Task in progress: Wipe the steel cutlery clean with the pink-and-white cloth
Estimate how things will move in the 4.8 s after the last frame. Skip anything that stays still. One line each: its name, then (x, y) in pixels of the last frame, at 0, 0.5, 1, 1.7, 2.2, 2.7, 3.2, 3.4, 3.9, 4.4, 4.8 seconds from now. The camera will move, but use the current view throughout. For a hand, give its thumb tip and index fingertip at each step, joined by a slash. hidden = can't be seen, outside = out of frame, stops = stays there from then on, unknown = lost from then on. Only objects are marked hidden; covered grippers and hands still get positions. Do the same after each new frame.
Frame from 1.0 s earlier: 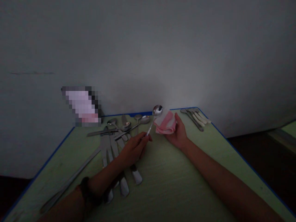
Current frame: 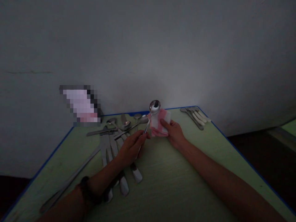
long-handled steel spoon: (146, 131) (151, 133) (147, 133) (152, 136) (150, 133) (152, 138) (154, 139) (152, 138) (157, 135) stops
pink-and-white cloth: (160, 123) (163, 120) (164, 118) (167, 119) (164, 118) (164, 119) (166, 119) (161, 121) (163, 121) (165, 121) (171, 118)
left hand: (146, 136)/(150, 138) (151, 139)/(154, 144) (149, 136)/(151, 142) (152, 140)/(154, 145) (150, 137)/(154, 141) (152, 143)/(153, 147) (152, 145)/(151, 150) (152, 143)/(151, 148) (151, 142)/(155, 142) (151, 142)/(155, 139) (152, 142)/(156, 139)
right hand: (162, 121)/(160, 121) (172, 117)/(170, 116) (172, 117)/(170, 113) (172, 114)/(167, 114) (169, 117)/(167, 114) (166, 117)/(164, 116) (166, 117)/(166, 117) (162, 121)/(162, 118) unknown

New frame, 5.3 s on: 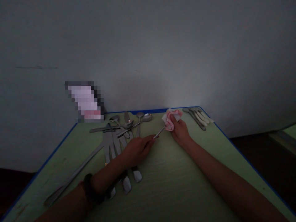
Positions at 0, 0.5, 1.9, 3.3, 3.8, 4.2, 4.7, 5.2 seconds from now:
long-handled steel spoon: (158, 134) (159, 132) (160, 134) (165, 131) (162, 128) (161, 131) (162, 125) (166, 125)
left hand: (154, 141)/(157, 138) (155, 141)/(157, 138) (155, 143)/(159, 132) (156, 144)/(160, 140) (156, 143)/(160, 136) (153, 147)/(159, 137) (155, 141)/(156, 147) (155, 143)/(158, 143)
right hand: (172, 116)/(169, 118) (176, 112)/(172, 113) (172, 115)/(168, 118) unknown

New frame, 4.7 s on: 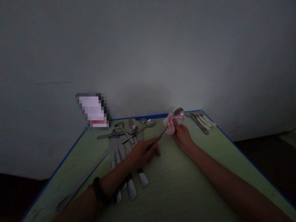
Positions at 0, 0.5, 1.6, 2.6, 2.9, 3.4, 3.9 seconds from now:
left hand: (158, 145)/(160, 152) (159, 148)/(161, 147) (161, 150)/(157, 157) (157, 154)/(157, 159) stops

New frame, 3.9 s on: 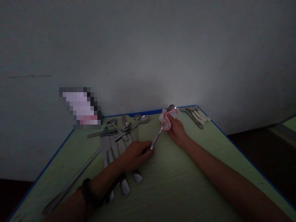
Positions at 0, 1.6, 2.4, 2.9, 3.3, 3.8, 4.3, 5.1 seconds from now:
long-handled steel spoon: (162, 127) (161, 128) (160, 129) (164, 131) (163, 130) (161, 126) (160, 125) (158, 122)
pink-and-white cloth: (167, 118) (166, 119) (164, 120) (173, 117) (173, 117) (164, 121) (157, 127) (154, 129)
left hand: (153, 150)/(150, 156) (151, 151)/(151, 155) (151, 154)/(155, 153) (151, 154)/(154, 156) (152, 148)/(153, 153) (152, 142)/(150, 149) (151, 141)/(148, 149) (152, 142)/(149, 151)
right hand: (168, 115)/(165, 116) (167, 116)/(164, 117) (166, 117)/(163, 119) (175, 112)/(171, 113) (174, 113)/(170, 115) (166, 118)/(163, 123) (158, 125)/(157, 128) (153, 129)/(153, 131)

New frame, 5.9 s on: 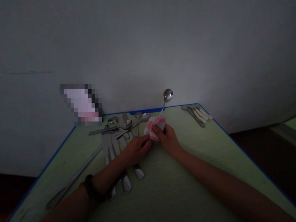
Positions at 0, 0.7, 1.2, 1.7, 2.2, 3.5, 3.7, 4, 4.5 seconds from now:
long-handled steel spoon: (159, 119) (160, 121) (158, 120) (157, 120) (160, 121) (158, 121) (160, 125) (156, 125) (158, 132)
pink-and-white cloth: (154, 128) (154, 128) (154, 128) (154, 129) (156, 127) (155, 127) (158, 124) (155, 127) (161, 122)
left hand: (153, 141)/(150, 151) (150, 140)/(151, 151) (151, 140)/(151, 152) (151, 140)/(150, 152) (153, 142)/(148, 154) (154, 142)/(151, 152) (154, 147)/(148, 157) (154, 144)/(152, 152) (155, 145)/(152, 154)
right hand: (155, 127)/(154, 129) (155, 128)/(155, 130) (154, 128)/(154, 129) (154, 128)/(154, 130) (157, 124)/(156, 128) (156, 126)/(154, 128) (160, 122)/(157, 126) (156, 126)/(155, 128) (164, 118)/(159, 122)

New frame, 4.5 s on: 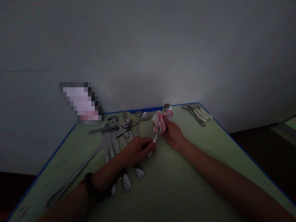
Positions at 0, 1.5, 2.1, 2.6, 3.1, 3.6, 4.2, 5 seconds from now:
long-handled steel spoon: (158, 131) (154, 144) (147, 147) (148, 148) (148, 149) (148, 147) (149, 145) (148, 147)
pink-and-white cloth: (161, 121) (160, 121) (156, 124) stops
left hand: (155, 144)/(152, 153) (155, 148)/(147, 155) (153, 141)/(145, 154) (155, 142)/(147, 154) (156, 143)/(147, 155) (156, 139)/(148, 152) (155, 139)/(148, 152) (155, 143)/(147, 156)
right hand: (164, 117)/(159, 121) (164, 118)/(158, 122) (156, 124)/(156, 123) (161, 120)/(158, 128) (156, 122)/(155, 126) (161, 120)/(157, 126) (160, 121)/(156, 125) (157, 127)/(156, 126)

